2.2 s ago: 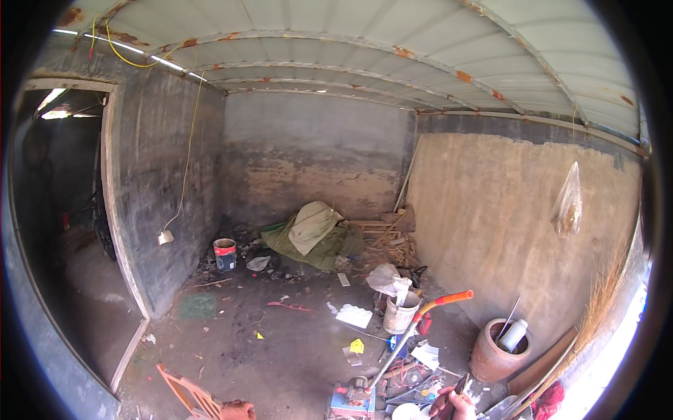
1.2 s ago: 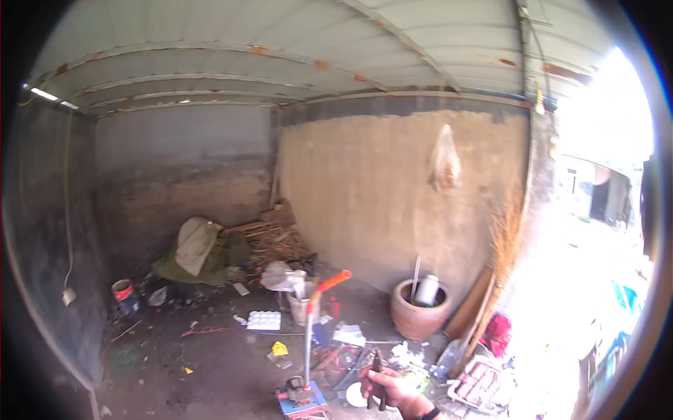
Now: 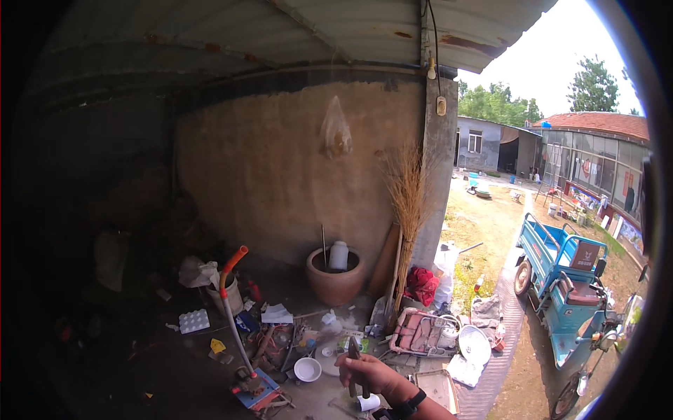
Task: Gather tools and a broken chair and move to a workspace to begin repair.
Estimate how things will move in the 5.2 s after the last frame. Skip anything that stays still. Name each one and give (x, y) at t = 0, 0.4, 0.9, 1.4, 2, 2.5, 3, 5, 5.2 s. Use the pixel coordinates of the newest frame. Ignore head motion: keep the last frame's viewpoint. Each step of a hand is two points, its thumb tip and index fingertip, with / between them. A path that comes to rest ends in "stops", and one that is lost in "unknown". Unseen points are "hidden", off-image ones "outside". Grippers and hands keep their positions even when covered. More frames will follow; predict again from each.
dark rusty pliers: (355, 367) (383, 362) (438, 341) (496, 364) outside hidden hidden hidden hidden
left hand: outside outside outside (284, 409)/(279, 414) (394, 397)/(385, 400) (446, 385)/(438, 387) (504, 375)/(499, 375) (521, 389)/(516, 388) (520, 411)/(513, 413)
right hand: (348, 361)/(337, 365) (376, 356)/(364, 361) (437, 335)/(427, 338) (493, 358)/(487, 362) (555, 418)/outside unknown

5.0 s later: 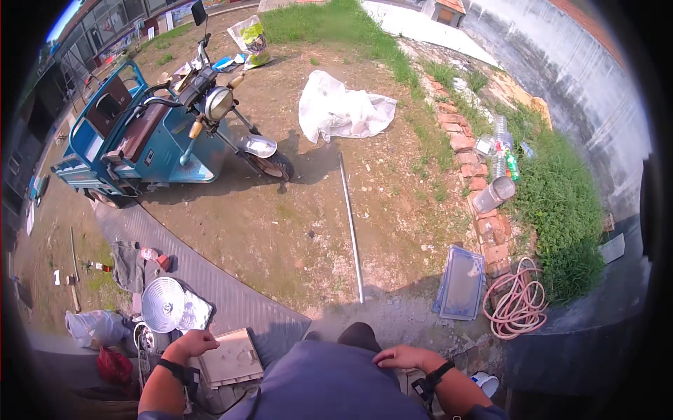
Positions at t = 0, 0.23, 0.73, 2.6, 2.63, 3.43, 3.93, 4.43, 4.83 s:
left hand: (220, 343)/(217, 344) (256, 337)/(256, 336) (262, 210)/(262, 215) (222, 73)/(223, 76) (220, 72)/(221, 75) (159, 84)/(159, 87) (132, 92)/(133, 94) (106, 103)/(107, 106) (95, 114)/(95, 116)
right hand: (383, 365)/(378, 364) (371, 320)/(366, 319) (365, 178)/(363, 181) (259, 47)/(259, 49) (256, 46)/(256, 49) (184, 61)/(185, 63) (150, 70)/(151, 72) (132, 76)/(133, 77) (119, 83)/(120, 84)

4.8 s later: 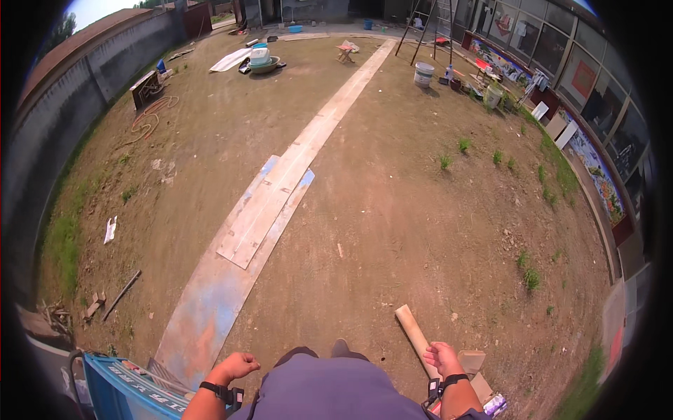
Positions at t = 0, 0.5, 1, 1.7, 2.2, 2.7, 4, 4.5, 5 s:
left hand: (259, 368)/(255, 369) (268, 231)/(266, 237) (293, 139)/(290, 146) (320, 79)/(318, 81) (335, 62)/(333, 65) (347, 48)/(347, 51) (369, 32)/(368, 34) (370, 32)/(369, 33) (374, 25)/(373, 25)
right hand: (435, 344)/(432, 344) (403, 222)/(402, 225) (399, 151)/(398, 154) (386, 92)/(386, 95) (391, 72)/(391, 74) (394, 58)/(394, 60) (400, 42)/(400, 43) (398, 34)/(398, 35) (400, 33)/(400, 34)

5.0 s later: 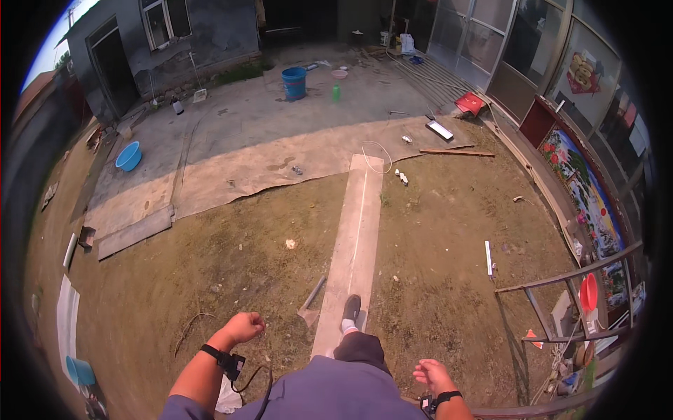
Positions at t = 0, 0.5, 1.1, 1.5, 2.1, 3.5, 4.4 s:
left hand: (261, 330)/(261, 328) (253, 221)/(252, 224) (311, 99)/(310, 103) (320, 56)/(320, 58) (339, 65)/(338, 67) (348, 44)/(348, 45) (327, 35)/(327, 37)
right hand: (423, 363)/(421, 363) (419, 181)/(416, 184) (413, 137)/(412, 140) (409, 87)/(408, 90) (410, 82)/(410, 84) (393, 49)/(393, 50) (360, 36)/(360, 37)

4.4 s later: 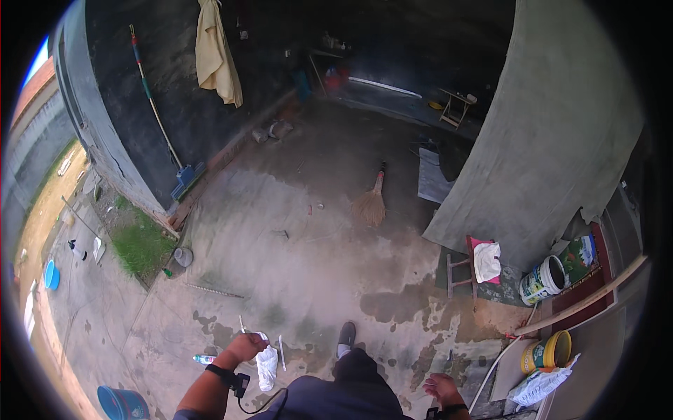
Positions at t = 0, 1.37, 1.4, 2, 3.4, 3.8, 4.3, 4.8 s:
left hand: (266, 346)/(261, 349) (273, 148)/(270, 153) (272, 146)/(269, 150) (297, 106)/(296, 109) (365, 74)/(365, 75) (383, 71)/(382, 72) (398, 72)/(396, 73) (408, 81)/(407, 82)
right hand: (433, 379)/(432, 379) (399, 153)/(399, 159) (399, 148)/(398, 154) (397, 126)/(397, 131) (415, 94)/(414, 97) (426, 99)/(425, 102) (436, 99)/(435, 101) (434, 92)/(433, 96)

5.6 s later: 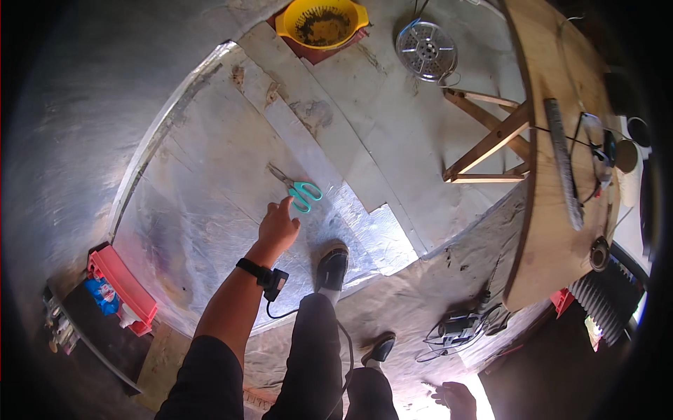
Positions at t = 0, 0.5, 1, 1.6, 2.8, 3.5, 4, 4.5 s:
teal-handled scissors: (297, 189) (297, 189) (309, 202) (308, 209) hidden hidden hidden outside
left hand: (296, 221)/(288, 199) (304, 198)/(293, 177) (309, 201)/(302, 195) (298, 196)/(290, 192) unknown

